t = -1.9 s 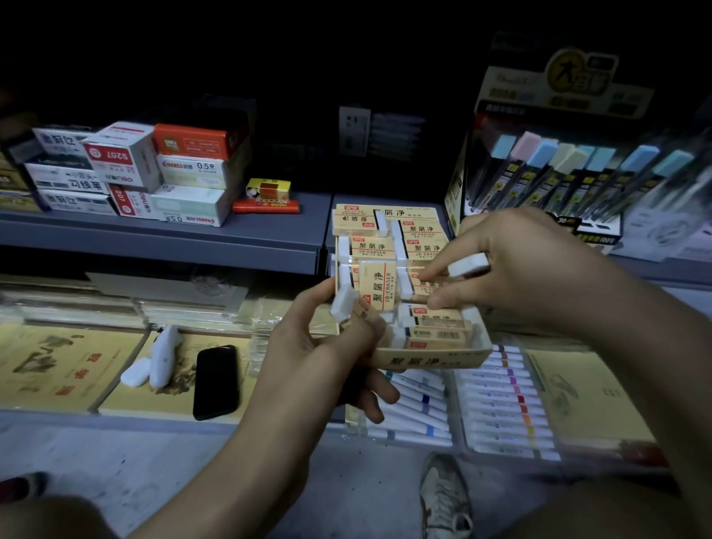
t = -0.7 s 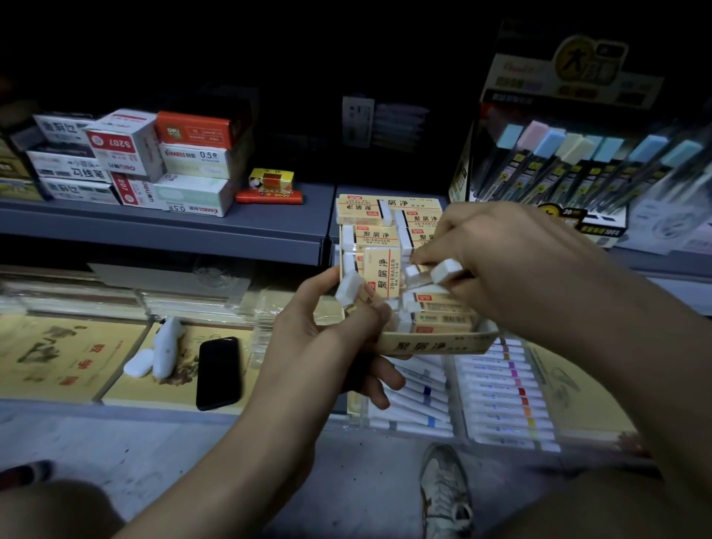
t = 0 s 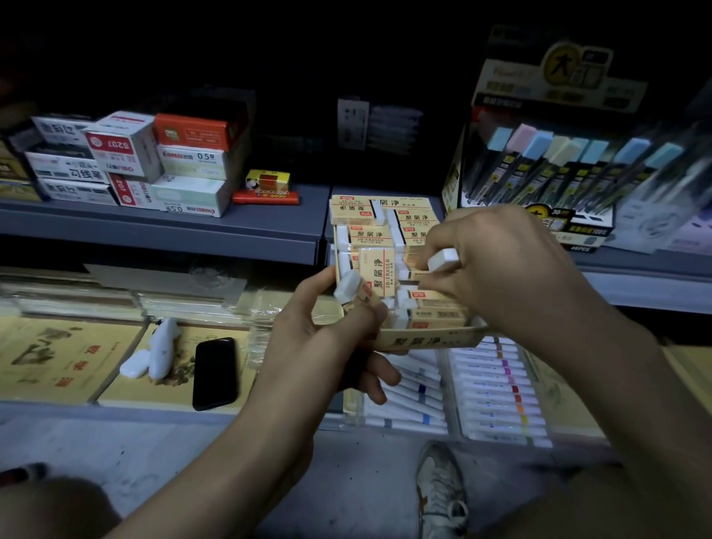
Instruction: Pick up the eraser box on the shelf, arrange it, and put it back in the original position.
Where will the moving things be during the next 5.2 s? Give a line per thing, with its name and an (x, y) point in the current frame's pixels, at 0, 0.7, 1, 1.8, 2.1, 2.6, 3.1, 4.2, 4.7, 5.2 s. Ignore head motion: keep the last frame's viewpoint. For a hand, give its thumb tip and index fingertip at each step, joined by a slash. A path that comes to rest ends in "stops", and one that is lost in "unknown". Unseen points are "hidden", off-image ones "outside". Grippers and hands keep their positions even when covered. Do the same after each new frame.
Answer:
white eraser in tan sleeve: (444, 260) (437, 263) (460, 258) (430, 263) (429, 263) (423, 266) hidden (425, 254) stops
white eraser in tan sleeve: (377, 270) (376, 268) (373, 267) (373, 266) (372, 268) (374, 269) (372, 265) (365, 263) stops
left hand: (382, 305)/(372, 271) (380, 305)/(367, 269) (375, 301)/(364, 266) (375, 300)/(358, 264) (375, 303)/(357, 265) (376, 304)/(363, 266) (376, 304)/(367, 266) stops
right hand: (419, 277)/(420, 262) (411, 280)/(406, 276) (442, 271)/(450, 245) (433, 284)/(426, 261) (459, 257)/(428, 249) (427, 278)/(420, 271) (367, 274)/(372, 249) (409, 280)/(429, 266) (416, 271)/(411, 250) (383, 288)/(400, 249)

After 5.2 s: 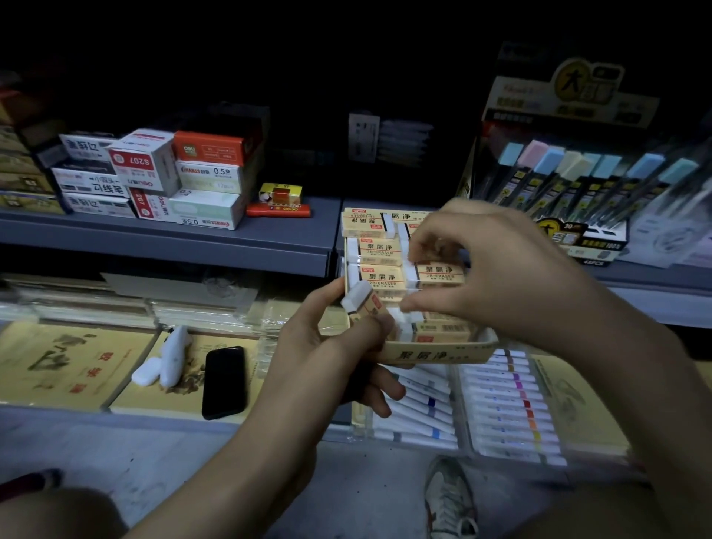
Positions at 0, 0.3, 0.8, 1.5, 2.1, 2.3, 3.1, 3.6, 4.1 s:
white eraser in tan sleeve: (368, 222) (366, 222) (360, 224) (374, 261) (373, 270) (371, 272) (374, 271) (373, 269) (377, 274)
right hand: (395, 303)/(412, 264) (382, 299)/(402, 252) (336, 230)/(351, 212) (370, 223)/(400, 229) (371, 237)/(415, 258) (366, 240)/(408, 268) (386, 293)/(391, 272) (384, 258)/(388, 259) (423, 335)/(413, 314)

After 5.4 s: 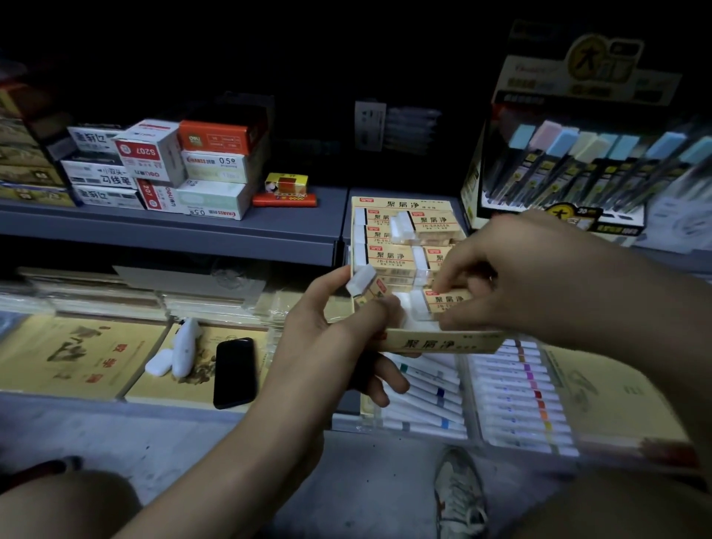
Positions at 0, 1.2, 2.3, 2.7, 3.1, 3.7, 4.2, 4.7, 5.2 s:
white eraser in tan sleeve: (370, 288) (390, 310) (380, 293) (390, 305) hidden hidden hidden hidden hidden
white eraser in tan sleeve: (427, 227) (425, 226) (420, 223) (416, 221) (422, 222) (428, 222) (392, 280) stops
white eraser in tan sleeve: (442, 302) (454, 287) (408, 298) (393, 283) (383, 286) (387, 287) hidden hidden hidden
white eraser in tan sleeve: hidden hidden hidden hidden hidden hidden (414, 221) (420, 227) (459, 269)
left hand: (395, 305)/(378, 275) (357, 269)/(389, 286) (362, 282)/(384, 296) (359, 281)/(388, 297) (370, 287)/(385, 296) (373, 289)/(389, 291) (348, 260)/(403, 291) (370, 285)/(390, 295) (363, 262)/(397, 285)
right hand: (426, 318)/(433, 293) (452, 304)/(443, 299) (426, 298)/(395, 297) (419, 292)/(408, 281) (396, 313)/(393, 300) (422, 238)/(414, 194) (390, 314)/(396, 282) (430, 218)/(417, 195) (463, 304)/(453, 269)

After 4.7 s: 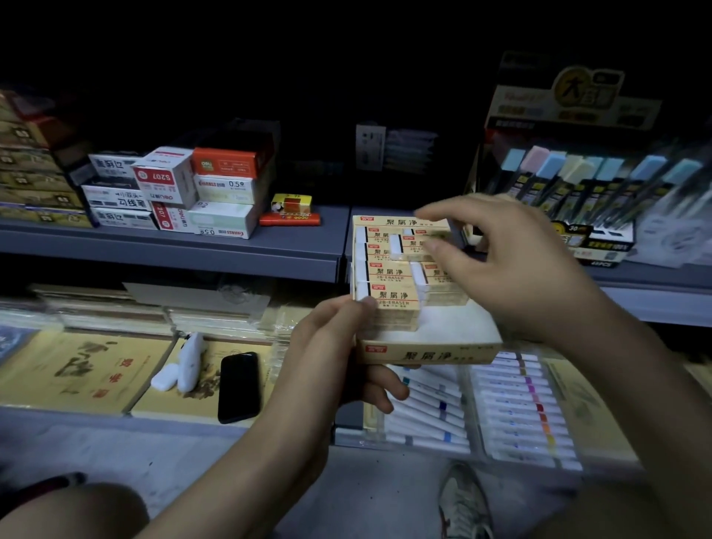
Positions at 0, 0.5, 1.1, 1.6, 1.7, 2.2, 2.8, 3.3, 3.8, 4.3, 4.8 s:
cardboard eraser display box: (419, 292) (419, 293) (420, 295) (418, 295) (418, 294) (420, 285) (403, 249) (396, 227) stops
white eraser in tan sleeve: (388, 295) (391, 294) (390, 299) (390, 297) (390, 295) (389, 287) (379, 251) hidden hidden hidden hidden
white eraser in tan sleeve: (418, 246) (454, 287) (443, 312) (440, 311) (445, 310) (445, 303) (427, 267) hidden hidden hidden hidden
left hand: (372, 301)/(390, 310) (365, 280)/(398, 300) (378, 291)/(396, 308) (376, 297)/(394, 309) (375, 298)/(394, 311) (406, 300)/(408, 304) (360, 300)/(359, 276) (356, 257)/(353, 250) (351, 243)/(355, 229) (349, 262)/(352, 242) (344, 270)/(350, 242)
right hand: (427, 237)/(415, 216) (458, 319)/(449, 287) (443, 339)/(447, 325) (435, 338)/(450, 323) (436, 330)/(459, 298) (458, 334)/(469, 324) (433, 295)/(456, 294) (422, 257)/(443, 256) (422, 249)/(440, 249) (411, 219)/(448, 211) (413, 217)/(450, 226)

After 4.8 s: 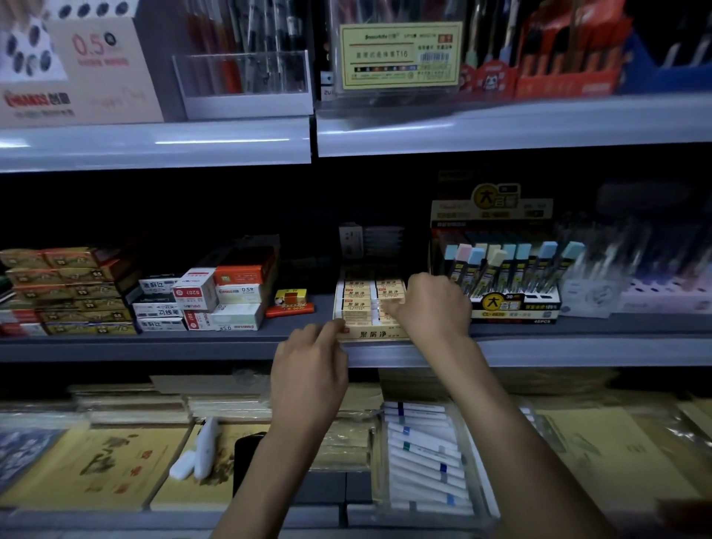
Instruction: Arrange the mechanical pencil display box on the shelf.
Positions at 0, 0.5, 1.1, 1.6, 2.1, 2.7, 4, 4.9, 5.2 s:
blue-capped pencil lead case: (541, 264) (541, 264) (541, 264) (541, 264) (541, 264) (531, 266) (516, 264) stops
teal-capped pencil lead case: (562, 266) (562, 266) (562, 266) (562, 266) (562, 266) (562, 266) (553, 261) (545, 263) (543, 263)
left hand: (332, 348)/(336, 325) (415, 362)/(404, 315) (568, 328)/(558, 269) (566, 303)/(549, 259) (554, 302)/(530, 261) (545, 301)/(531, 261) (566, 291)/(553, 257) (560, 294)/(554, 264) (563, 294)/(553, 263)
right hand: (383, 300)/(412, 304) (437, 312)/(444, 298) (572, 267)/(579, 246) (595, 244)/(584, 230) (555, 247)/(551, 238) (541, 245)/(543, 244) (568, 241)/(563, 236) (560, 246)/(553, 241) (556, 244)/(550, 240)

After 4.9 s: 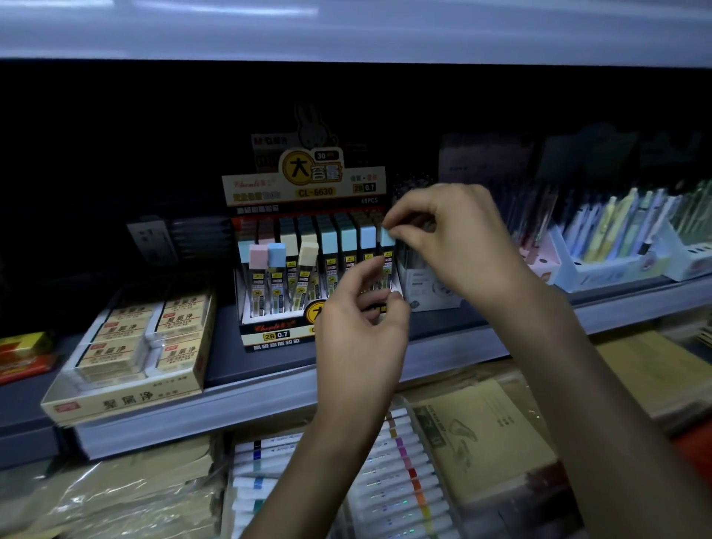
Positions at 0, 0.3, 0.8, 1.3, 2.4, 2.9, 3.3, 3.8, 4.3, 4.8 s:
pink-capped pencil lead case: (258, 277) (258, 277) (258, 277) (258, 277) (235, 278) (231, 277) (230, 268) stops
blue-capped pencil lead case: (277, 276) (277, 276) (277, 276) (277, 276) (277, 276) (277, 276) (277, 276) (274, 269) (264, 270) (264, 263)
left hand: (395, 293)/(386, 253) (397, 294)/(385, 252) (387, 306)/(388, 270) (275, 299)/(274, 283) (240, 283)/(239, 280) (243, 286)/(238, 280) (235, 286)/(235, 279) (258, 290)/(258, 288) (259, 292)/(257, 293) (254, 298)/(249, 261)
right hand: (393, 228)/(384, 223) (389, 226)/(381, 220) (390, 250)/(385, 218) (324, 204)/(315, 189) (237, 243)/(233, 245) (240, 238)/(235, 244) (251, 208)/(255, 215) (271, 252)/(272, 243) (260, 245)/(255, 237) (266, 245)/(255, 233)

